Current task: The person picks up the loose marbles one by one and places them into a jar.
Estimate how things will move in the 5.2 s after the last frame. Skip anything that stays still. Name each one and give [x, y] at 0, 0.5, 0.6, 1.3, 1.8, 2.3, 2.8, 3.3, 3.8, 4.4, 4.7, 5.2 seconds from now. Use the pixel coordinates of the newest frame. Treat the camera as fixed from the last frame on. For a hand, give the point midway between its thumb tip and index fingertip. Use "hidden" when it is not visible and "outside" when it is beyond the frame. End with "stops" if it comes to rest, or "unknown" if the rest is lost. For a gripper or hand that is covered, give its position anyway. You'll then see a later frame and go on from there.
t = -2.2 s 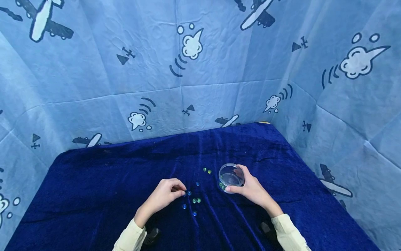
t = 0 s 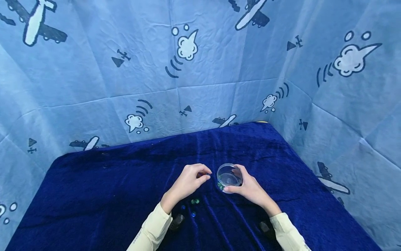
blue glass marble: [209, 174] [219, 172] [220, 172] [224, 174] stops
left hand: [218, 175] [228, 173] [229, 173] [233, 174] [232, 176] [232, 176] [232, 175] [226, 173] [211, 178] [200, 188] [198, 191] [199, 194]

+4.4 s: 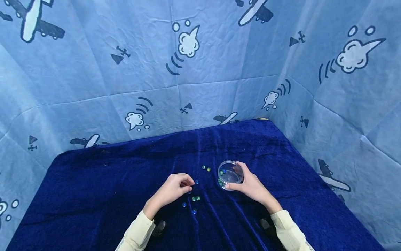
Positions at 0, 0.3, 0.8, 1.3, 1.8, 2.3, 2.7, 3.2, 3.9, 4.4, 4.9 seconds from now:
blue glass marble: [189, 192] [189, 192] [189, 192] [189, 192] [191, 187] [200, 180] [210, 172] [224, 172] [229, 173] stops
left hand: [201, 186] [200, 189] [200, 192] [199, 193] [200, 188] [208, 180] [219, 173] [232, 172] [238, 173] stops

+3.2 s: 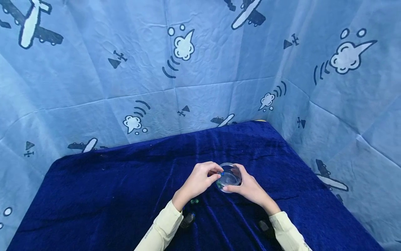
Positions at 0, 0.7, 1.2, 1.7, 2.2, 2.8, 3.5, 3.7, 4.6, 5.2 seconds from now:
left hand: [229, 173] [235, 174] [234, 175] [234, 175] [235, 176] [236, 177] [235, 175] [235, 174] [212, 177] [202, 189]

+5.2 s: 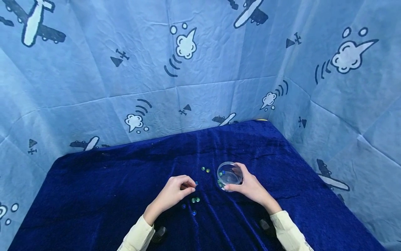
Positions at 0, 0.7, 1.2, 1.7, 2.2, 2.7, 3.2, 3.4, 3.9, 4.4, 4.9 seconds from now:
blue glass marble: [184, 206] [184, 206] [185, 206] [182, 207] [179, 207] [192, 191] [213, 177] [219, 177] [224, 174] [227, 174] [228, 174]
left hand: [203, 187] [199, 205] [198, 208] [194, 209] [190, 208] [201, 192] [222, 178] [228, 177] [233, 174] stops

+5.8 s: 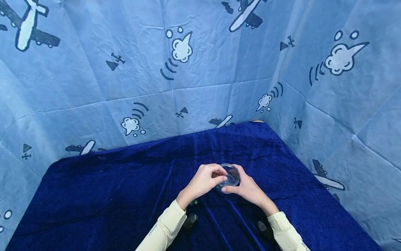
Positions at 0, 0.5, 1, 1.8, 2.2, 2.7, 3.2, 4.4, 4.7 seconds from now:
green glass marble: [191, 203] [191, 203] [191, 203] [191, 203] [191, 203] [191, 203] [192, 205] [212, 180] [219, 177]
left hand: [234, 176] [234, 176] [227, 174] [207, 189] [203, 198] [202, 203] [201, 206] [222, 181] [227, 178]

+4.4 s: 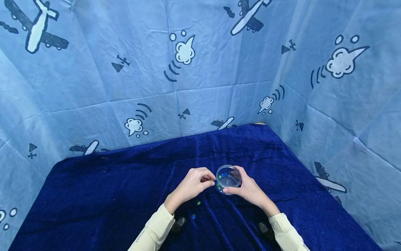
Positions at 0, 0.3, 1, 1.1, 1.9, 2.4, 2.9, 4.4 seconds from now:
green glass marble: [214, 181] [220, 177] [226, 176] [226, 176] [227, 176] stops
left hand: [223, 182] [229, 179] [234, 176] [234, 176] [235, 176] [236, 175] [235, 175] [207, 181]

